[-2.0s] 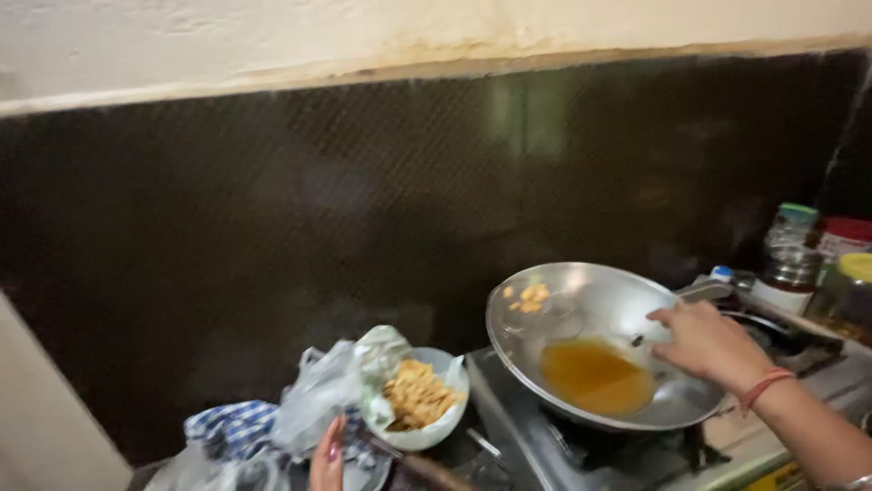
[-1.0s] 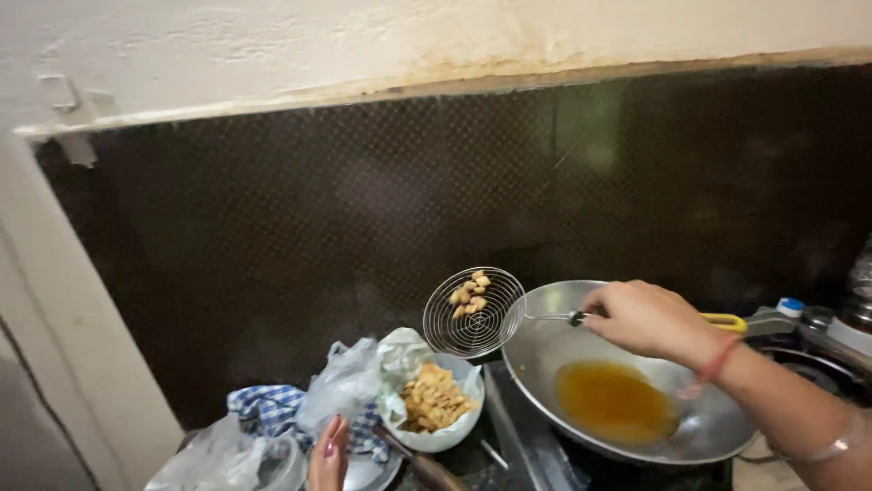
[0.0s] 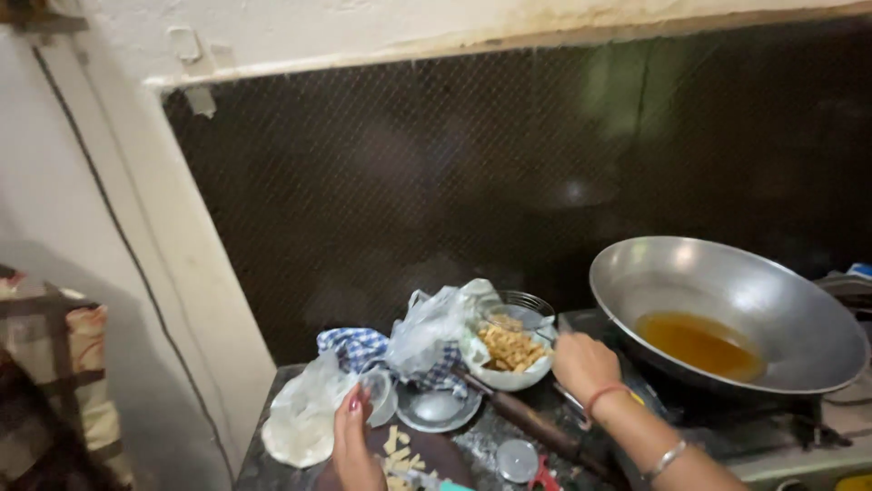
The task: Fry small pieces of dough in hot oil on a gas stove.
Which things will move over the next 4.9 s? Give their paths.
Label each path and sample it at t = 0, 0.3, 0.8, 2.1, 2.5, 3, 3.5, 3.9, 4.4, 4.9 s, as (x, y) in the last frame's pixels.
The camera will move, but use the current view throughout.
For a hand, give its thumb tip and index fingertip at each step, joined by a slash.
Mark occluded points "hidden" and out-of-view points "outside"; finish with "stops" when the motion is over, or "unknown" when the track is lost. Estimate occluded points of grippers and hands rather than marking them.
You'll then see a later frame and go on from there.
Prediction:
wire skimmer with yellow handle: (548, 341) (554, 355) (563, 393) stops
knife with turquoise handle: (439, 483) (439, 483) (439, 483) outside outside outside outside outside outside outside
left hand: (352, 409)/(357, 388) (357, 434)/(361, 425) (375, 477)/(368, 462) outside outside (389, 482)/(382, 475) (404, 490)/(409, 476) (388, 484)/(391, 469) outside outside
right hand: (564, 348)/(564, 350) (570, 378)/(562, 362) (513, 432)/(516, 406) outside/(456, 488) outside/(450, 490) outside outside outside outside outside

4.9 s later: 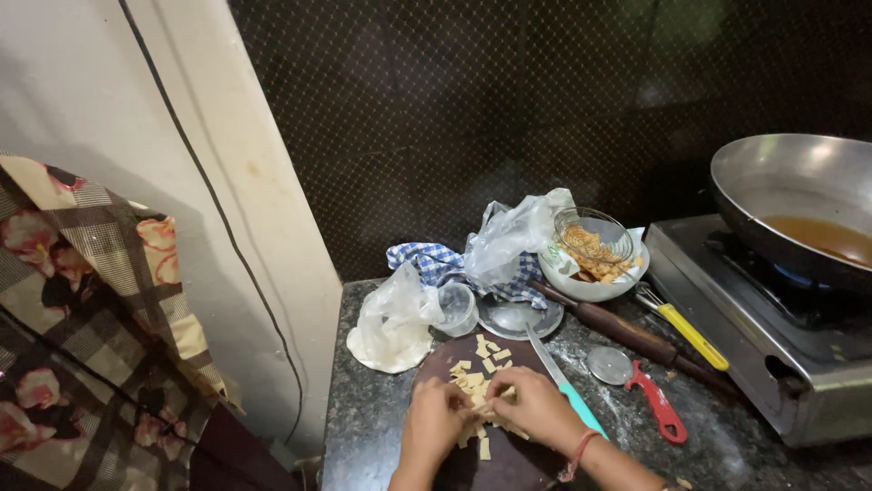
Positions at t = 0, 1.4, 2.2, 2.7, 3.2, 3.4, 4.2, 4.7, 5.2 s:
handful of raw dough pieces: (474, 390) (485, 390) (519, 420) stops
single strip of raw dough: hidden hidden hidden (518, 380) (514, 391) (514, 390) (514, 384) (512, 393) (472, 396)
left hand: (471, 414)/(465, 405) (472, 386)/(465, 358) (471, 375)/(478, 354) (516, 394)/(521, 394) (512, 395)/(513, 395) (508, 394)/(512, 397) (501, 385)/(507, 399) (510, 391)/(510, 408) (433, 366)/(471, 368)
right hand: (495, 405)/(495, 396) (482, 399)/(490, 368) (515, 371)/(505, 359) (525, 363)/(517, 351) (523, 380)/(513, 361) (523, 379)/(514, 361) (525, 392)/(515, 373) (520, 402)/(502, 356) (511, 396)/(507, 378)

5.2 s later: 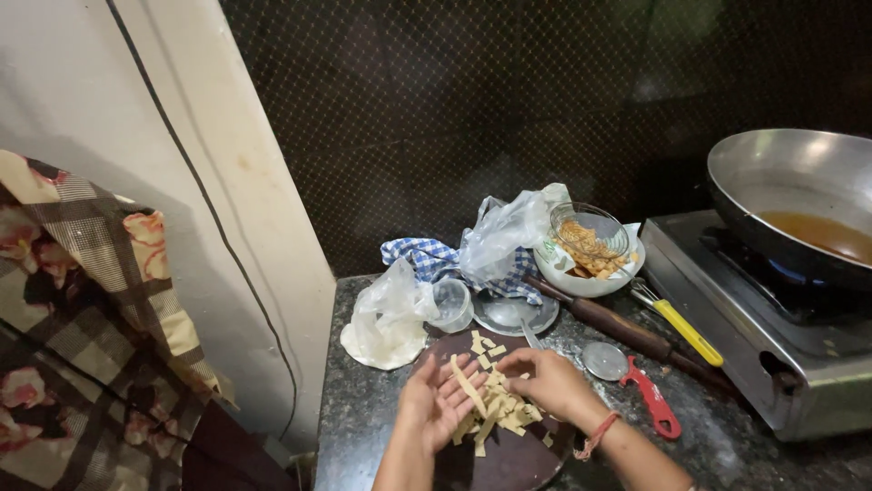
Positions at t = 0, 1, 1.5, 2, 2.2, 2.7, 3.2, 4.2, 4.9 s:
single strip of raw dough: (469, 387) (490, 381) (491, 376) (492, 377) (492, 377) (491, 378) (491, 372) stops
left hand: (430, 358)/(467, 359) (478, 380)/(489, 378) (481, 381)/(490, 380) (486, 383)/(498, 388) (488, 387)/(496, 390) (486, 386)/(493, 388) (485, 381)/(493, 385) (480, 373)/(487, 360) (484, 368)/(482, 353)
right hand: (507, 387)/(503, 369) (496, 364)/(491, 361) (498, 362)/(492, 355) (498, 364)/(492, 359) (497, 366)/(492, 362) (494, 368)/(490, 362) (498, 365)/(491, 357) (511, 354)/(516, 328) (494, 375)/(492, 358)

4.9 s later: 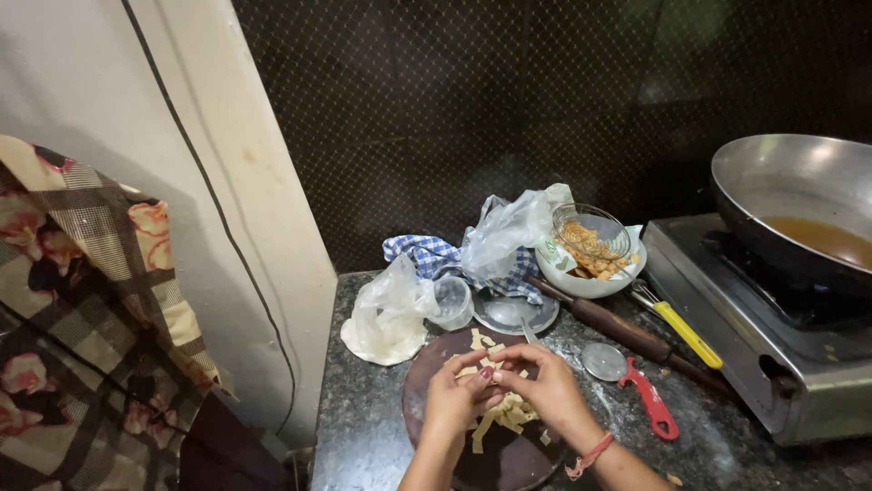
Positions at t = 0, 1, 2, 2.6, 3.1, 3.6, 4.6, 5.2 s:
handful of raw dough pieces: (510, 412) (510, 412) (510, 412) (471, 373) (474, 370) (501, 339) hidden outside
single strip of raw dough: (492, 371) (496, 369) (511, 301) stops
left hand: (486, 370)/(484, 354) (485, 370)/(491, 367) (409, 323)/(440, 324) (432, 367)/(452, 346) (413, 374)/(439, 359) (441, 338)/(472, 325) outside/(831, 124) (838, 78)/(801, 105)
right hand: (497, 377)/(495, 360) (502, 368)/(495, 355) (508, 321)/(508, 309) (470, 404)/(483, 361) (473, 389)/(481, 363) (498, 320)/(481, 329) (838, 185)/(790, 177) (863, 184)/(851, 199)

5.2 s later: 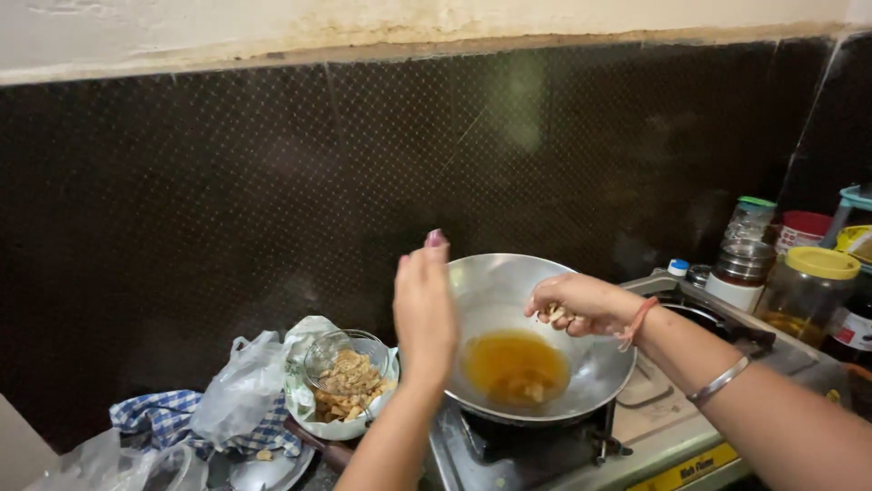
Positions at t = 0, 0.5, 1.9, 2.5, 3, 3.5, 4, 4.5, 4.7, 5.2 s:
handful of raw dough pieces: (559, 316) (594, 293) (590, 322) (581, 316) (577, 318) (578, 318) (582, 312) (587, 305) (581, 324) (539, 484)
left hand: (436, 242)/(445, 252) (345, 298)/(380, 294) (414, 318)/(446, 334) (620, 454)/(597, 457) outside outside outside outside outside (604, 468)/(602, 449)
right hand: (535, 301)/(532, 313) (565, 279)/(557, 289) (553, 300)/(546, 319) (548, 300)/(540, 316) (543, 301)/(538, 317) (542, 299)/(538, 319) (546, 293)/(538, 309) (573, 273)/(561, 278) (571, 291)/(557, 294) (519, 437)/(502, 454)

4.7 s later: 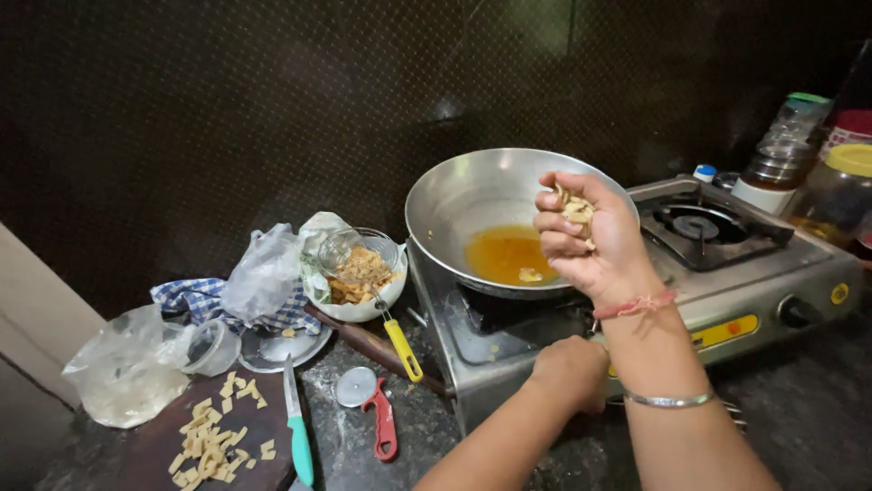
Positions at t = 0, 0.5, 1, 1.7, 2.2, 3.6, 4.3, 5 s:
handful of raw dough pieces: (575, 211) (520, 344) (518, 355) (678, 188) (622, 211) hidden (538, 232) hidden
left hand: (591, 407)/(590, 375) (598, 362)/(598, 347) (593, 414)/(591, 400) (613, 395)/(614, 398) (453, 208)/(474, 199) (525, 216)/(522, 189) (511, 193)/(511, 169) (519, 174)/(517, 159)
right hand: (566, 177)/(552, 181) (503, 303)/(487, 317) (498, 315)/(485, 329) (671, 145)/(649, 158) (608, 171)/(589, 182) (536, 219)/(523, 192) (539, 196)/(516, 174) (547, 203)/(522, 190)

